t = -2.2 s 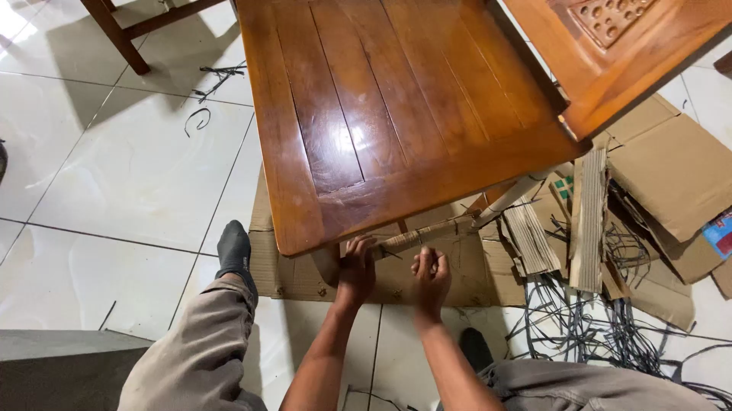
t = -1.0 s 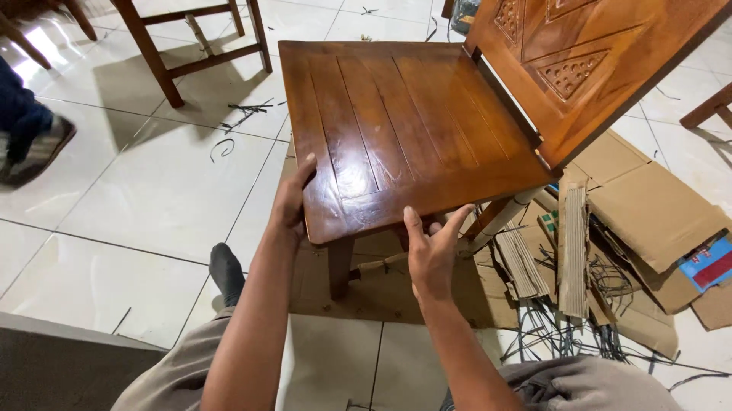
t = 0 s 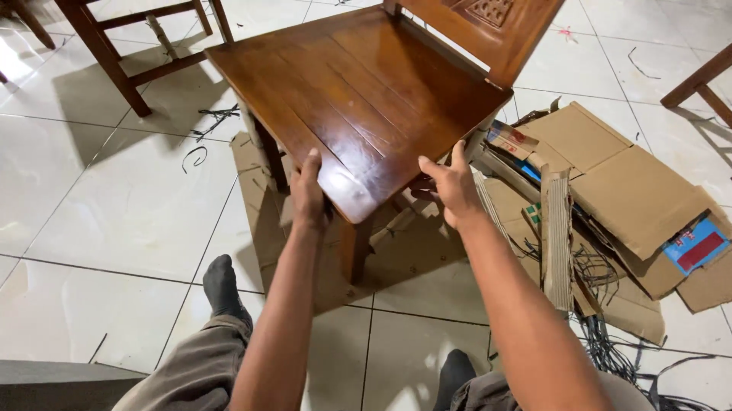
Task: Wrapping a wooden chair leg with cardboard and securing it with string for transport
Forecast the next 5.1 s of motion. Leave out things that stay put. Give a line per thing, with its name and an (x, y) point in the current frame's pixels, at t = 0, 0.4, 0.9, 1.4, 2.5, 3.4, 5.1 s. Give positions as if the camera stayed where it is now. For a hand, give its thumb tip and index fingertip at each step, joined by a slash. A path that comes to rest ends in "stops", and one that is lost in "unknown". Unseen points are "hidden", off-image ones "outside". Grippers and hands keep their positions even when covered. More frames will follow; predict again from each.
glossy wooden chair with carved back: (364, 97) (347, 111) (349, 125) stops
pale corrugated cardboard strip: (557, 240) (557, 240) (557, 240) (557, 240) (588, 230) (545, 253) (443, 337)
curled brown cardboard strip: hidden hidden hidden hidden hidden (559, 265) (538, 275)
left hand: (319, 150)/(315, 147) (354, 182)/(319, 178) (368, 246)/(349, 237) (450, 340)/(450, 333) (462, 350)/(462, 348) (486, 325)/(474, 319) (421, 302)/(432, 309)
right hand: (429, 158)/(466, 145) (453, 156)/(482, 141) (440, 242)/(440, 242) (481, 306)/(482, 300) (555, 297)/(557, 295) (504, 316)/(507, 301) (445, 334)/(446, 325)

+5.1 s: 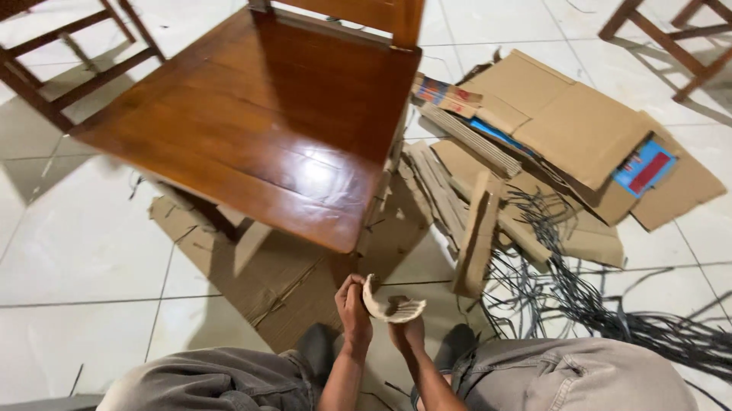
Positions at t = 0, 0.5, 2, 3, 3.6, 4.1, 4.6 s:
pale corrugated cardboard strip: (389, 311) (335, 272) (341, 270) (349, 268) stops
curled brown cardboard strip: (478, 234) (478, 234) (478, 234) (483, 229) (519, 194) (517, 200) (517, 200)
left hand: (357, 282)/(368, 287) (317, 278)/(327, 275) (318, 277)/(327, 270) (409, 317)/(410, 316) (421, 315)/(420, 317) (424, 314)/(424, 315) (449, 284)/(452, 282)
right hand: (402, 304)/(402, 296) (342, 297)/(352, 272) (336, 286)/(357, 257) (449, 281)/(451, 274) (535, 246)/(535, 247) (515, 303)/(500, 297) (509, 244)/(500, 237)

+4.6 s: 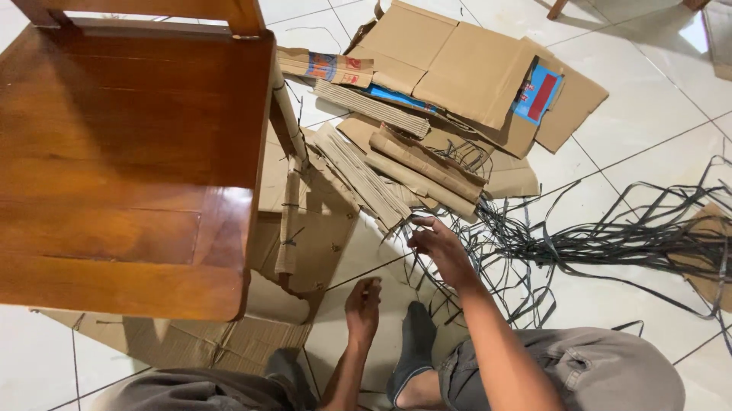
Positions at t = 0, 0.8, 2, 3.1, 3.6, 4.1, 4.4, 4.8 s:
pale corrugated cardboard strip: (276, 300) (276, 300) (257, 309) (264, 322) (260, 327) (248, 334) (245, 341) (242, 344)
short black string: (409, 249) (340, 295) (287, 371) (292, 366) (257, 318) (210, 335) (210, 334) (220, 331)
left hand: (377, 287)/(381, 281) (322, 290)/(325, 291) (266, 314)/(218, 302) (212, 299)/(224, 284) (197, 305)/(206, 286) (173, 342)/(178, 337) (195, 340)/(179, 326) (217, 331)/(220, 326)
right hand: (418, 232)/(409, 224) (355, 285)/(357, 294) (252, 313)/(250, 310) (212, 339)/(225, 292) (205, 349)/(218, 287) stops

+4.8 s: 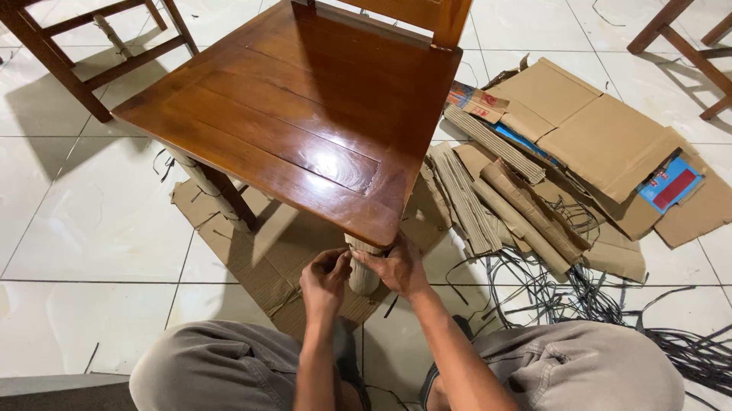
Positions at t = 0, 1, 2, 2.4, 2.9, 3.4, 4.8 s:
pale corrugated cardboard strip: (364, 269) (357, 253) stops
short black string: (353, 252) (362, 256) (365, 258) (366, 267) (359, 262) (360, 263) (357, 257)
left hand: (347, 253)/(347, 251) (359, 268)/(364, 269) (370, 269)/(373, 272) (371, 272)/(375, 272) (367, 279)/(369, 277) (361, 276)/(359, 274) (350, 257)/(355, 262)
right hand: (348, 252)/(369, 216) (383, 261)/(396, 248) (379, 284)/(379, 277) (381, 269)/(380, 272) (359, 261)/(365, 266) (366, 267)/(365, 267) (364, 262)/(367, 262)

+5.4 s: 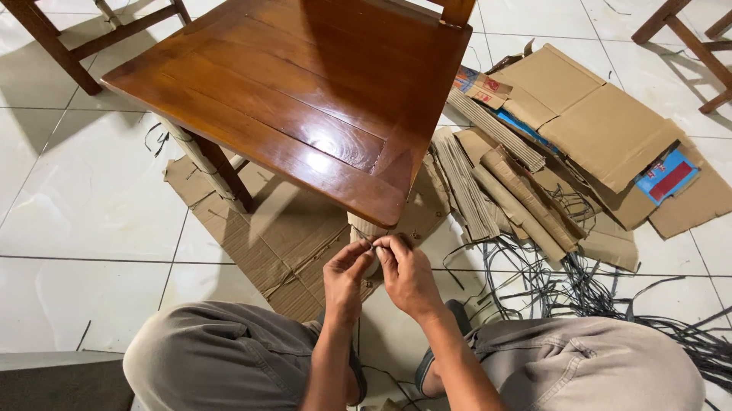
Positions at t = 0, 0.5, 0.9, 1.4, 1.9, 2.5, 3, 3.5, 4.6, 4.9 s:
short black string: (372, 243) (373, 243) (376, 236) (377, 237) (379, 236) (379, 231) (385, 231) (383, 237) stops
left hand: (375, 254)/(371, 244) (368, 247)/(368, 247) (360, 245)/(362, 250) (354, 241)/(360, 245) (352, 236)/(359, 244) (355, 233)/(362, 240) (368, 242)/(373, 249) (381, 258)/(381, 256) (393, 262)/(393, 261) (397, 271)/(395, 264)
right hand: (380, 248)/(373, 245) (385, 249)/(387, 244) (396, 236)/(399, 231) (406, 233)/(411, 255) (415, 217)/(414, 226) (407, 199)/(400, 196) (412, 219)/(407, 226) (395, 248)/(394, 240) (394, 248)/(396, 248) (390, 253)/(395, 249)

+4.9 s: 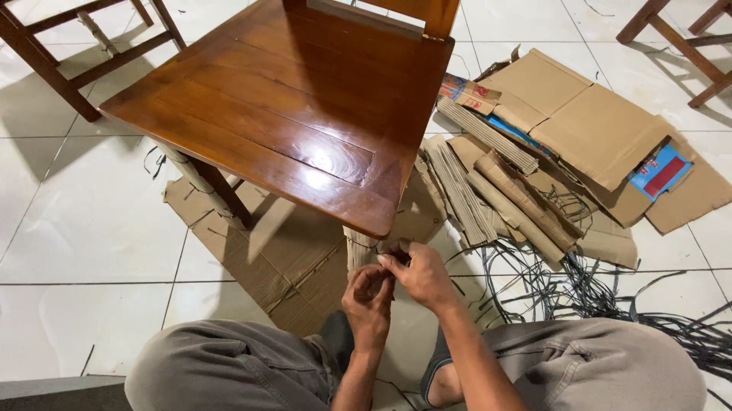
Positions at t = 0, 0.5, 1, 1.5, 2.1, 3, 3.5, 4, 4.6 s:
left hand: (390, 278)/(388, 272) (378, 280)/(374, 271) (351, 263)/(363, 260) (367, 249)/(371, 259) (365, 249)/(372, 257) (367, 255)/(372, 260) (367, 266)/(366, 257) (357, 256)/(355, 249) (363, 247)/(361, 250)
right hand: (383, 261)/(388, 257) (380, 262)/(375, 256) (381, 263)/(375, 253) (380, 257)/(378, 255) (382, 252)/(386, 251) (380, 258)/(373, 251) (376, 263)/(373, 254) (391, 252)/(400, 252) (390, 256)/(402, 263)

